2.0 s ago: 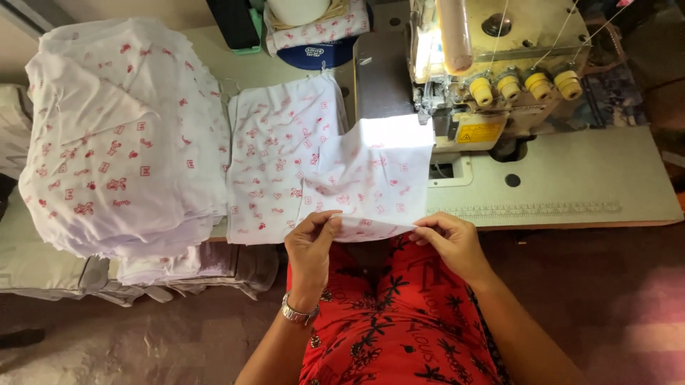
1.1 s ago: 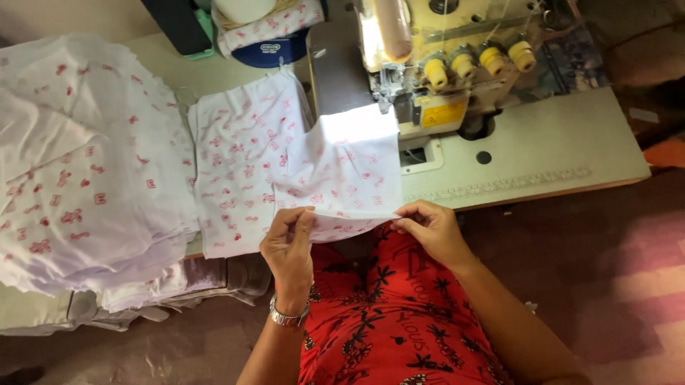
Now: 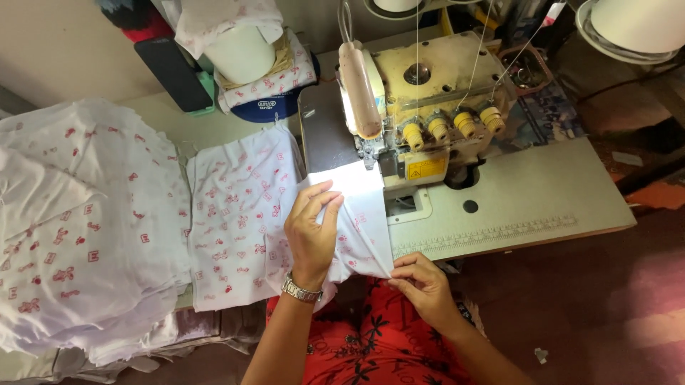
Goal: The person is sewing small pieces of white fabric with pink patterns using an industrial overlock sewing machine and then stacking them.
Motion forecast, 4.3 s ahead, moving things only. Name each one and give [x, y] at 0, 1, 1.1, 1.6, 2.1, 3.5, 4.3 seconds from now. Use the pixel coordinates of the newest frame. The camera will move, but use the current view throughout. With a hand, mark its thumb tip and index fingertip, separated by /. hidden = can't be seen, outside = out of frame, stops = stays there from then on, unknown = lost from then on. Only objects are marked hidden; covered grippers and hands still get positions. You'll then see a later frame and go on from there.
white fabric piece with pink print: [345, 227] [348, 228] [349, 228] [350, 227] [347, 216] [342, 187] [334, 165]
left hand: [337, 198]/[338, 193] [342, 193]/[343, 189] [342, 193]/[343, 189] [343, 192]/[345, 188] [340, 179]/[337, 175] [331, 159]/[332, 145] [325, 142]/[324, 127]
right hand: [390, 282]/[388, 276] [392, 287]/[391, 282] [392, 288]/[392, 283] [392, 287]/[392, 282] [389, 271]/[389, 267] [379, 223]/[380, 219] [376, 192]/[376, 187]

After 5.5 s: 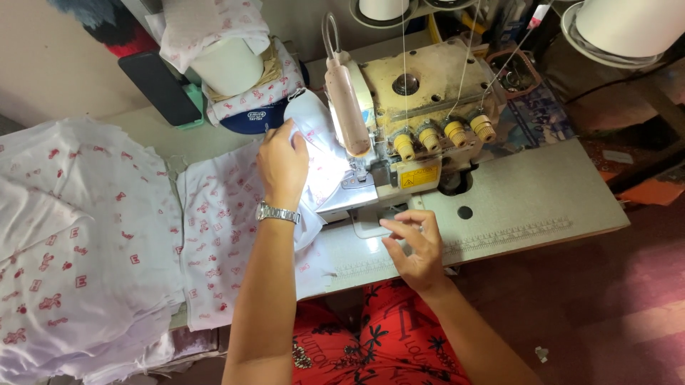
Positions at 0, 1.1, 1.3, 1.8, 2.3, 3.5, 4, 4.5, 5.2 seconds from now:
white fabric piece with pink print: [316, 158] [320, 249] [361, 253] [374, 241] [348, 240] [340, 234] [285, 246] [190, 289] outside
left hand: [295, 136]/[291, 123] [296, 255]/[307, 239] [351, 276]/[350, 262] [355, 269]/[354, 270] [277, 229]/[285, 241] [280, 203]/[278, 197] [228, 197]/[239, 174] [139, 244]/[153, 208] outside
right hand: [386, 237]/[383, 221] [349, 244]/[341, 209] [379, 208]/[378, 213] [389, 186]/[393, 175] [401, 186]/[404, 189] unknown

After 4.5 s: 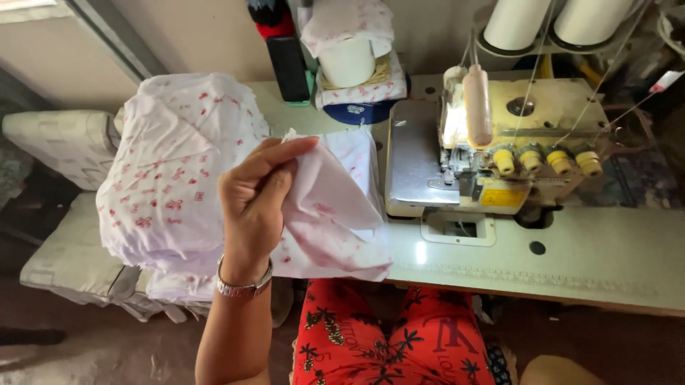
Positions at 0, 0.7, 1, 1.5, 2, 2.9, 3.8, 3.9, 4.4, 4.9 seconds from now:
white fabric piece with pink print: [330, 209] [249, 340] [225, 335] [304, 195] [317, 200] [305, 205] stops
left hand: [293, 169]/[314, 144] [139, 345]/[144, 330] [101, 320]/[124, 321] [264, 141]/[260, 113] [296, 212]/[301, 205] [199, 248]/[195, 238] [185, 241]/[187, 237] [177, 241]/[181, 236] [190, 244]/[185, 232] [202, 245]/[196, 234]

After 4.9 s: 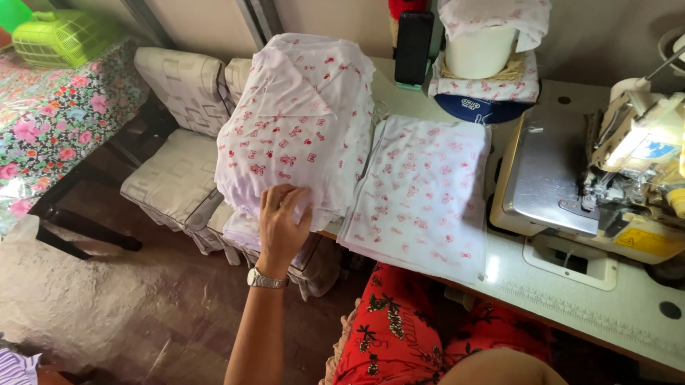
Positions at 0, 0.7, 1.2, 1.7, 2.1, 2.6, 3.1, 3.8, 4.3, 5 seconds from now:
white fabric piece with pink print: [287, 123] [287, 123] [289, 116] [257, 115] [94, 121] [207, 15] [276, 117] [277, 118] [274, 121] [279, 131]
left hand: [308, 204]/[308, 192] [284, 189]/[287, 188] [297, 182]/[294, 177] [227, 138]/[240, 127] [46, 119]/[61, 103] outside [230, 145]/[204, 142] [293, 160]/[284, 142] [298, 165]/[294, 160] [306, 202]/[309, 199]
right hand: [318, 221]/[315, 220] [325, 297]/[329, 317] [298, 174]/[294, 170] [315, 187]/[299, 169] [319, 197]/[298, 178] [323, 194]/[299, 178] [321, 195]/[299, 177] [322, 177]/[311, 146] [315, 179]/[305, 157] [330, 199]/[324, 193]

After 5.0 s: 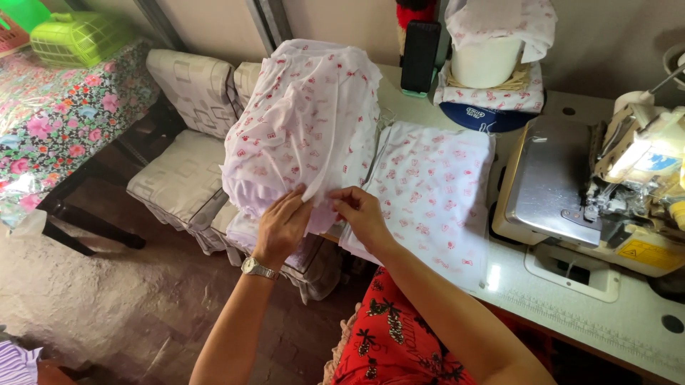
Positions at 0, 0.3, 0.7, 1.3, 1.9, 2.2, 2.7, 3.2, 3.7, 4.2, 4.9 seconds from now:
white fabric piece with pink print: [287, 134] [289, 133] [286, 131] [284, 125] [266, 117] [284, 121] [285, 121] [286, 118] [287, 117] [267, 117] [250, 122]
left hand: [312, 204]/[314, 201] [306, 201]/[307, 198] [287, 176]/[285, 174] [291, 167]/[281, 144] [221, 120]/[227, 115] [291, 165]/[282, 145] [285, 173]/[281, 145] [295, 166]/[294, 160] [279, 150]/[282, 150] [196, 77]/[200, 70] outside
right hand: [335, 203]/[329, 197] [324, 196]/[322, 189] [310, 192]/[305, 190] [300, 167]/[298, 166] [301, 176]/[295, 175] [299, 167]/[298, 165] [298, 162]/[300, 161] [307, 157]/[305, 156] [316, 158]/[312, 154] [318, 178]/[325, 182] [353, 202]/[351, 199]

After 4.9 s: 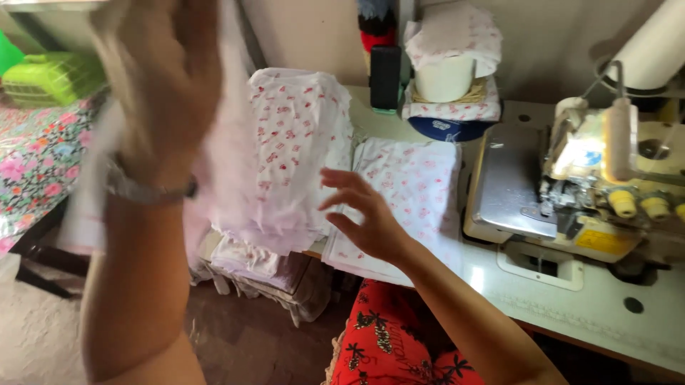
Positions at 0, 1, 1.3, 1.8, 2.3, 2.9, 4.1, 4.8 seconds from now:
white fabric piece with pink print: [219, 150] [456, 205] [461, 227] [463, 212] [452, 205] [524, 249] [468, 265] [476, 256]
left hand: outside/[188, 31] [533, 81]/[533, 86] [530, 102]/[532, 110] [529, 90]/[527, 91] [461, 79]/[463, 78] [407, 181]/[411, 186] [513, 164]/[524, 165] [538, 194]/[544, 193]
right hand: [326, 217]/[324, 214] [455, 228]/[474, 220] [437, 235]/[480, 209] [477, 235]/[480, 230] [486, 264]/[494, 258] [642, 289]/[667, 290] [523, 342]/[532, 346] [515, 262]/[531, 261]

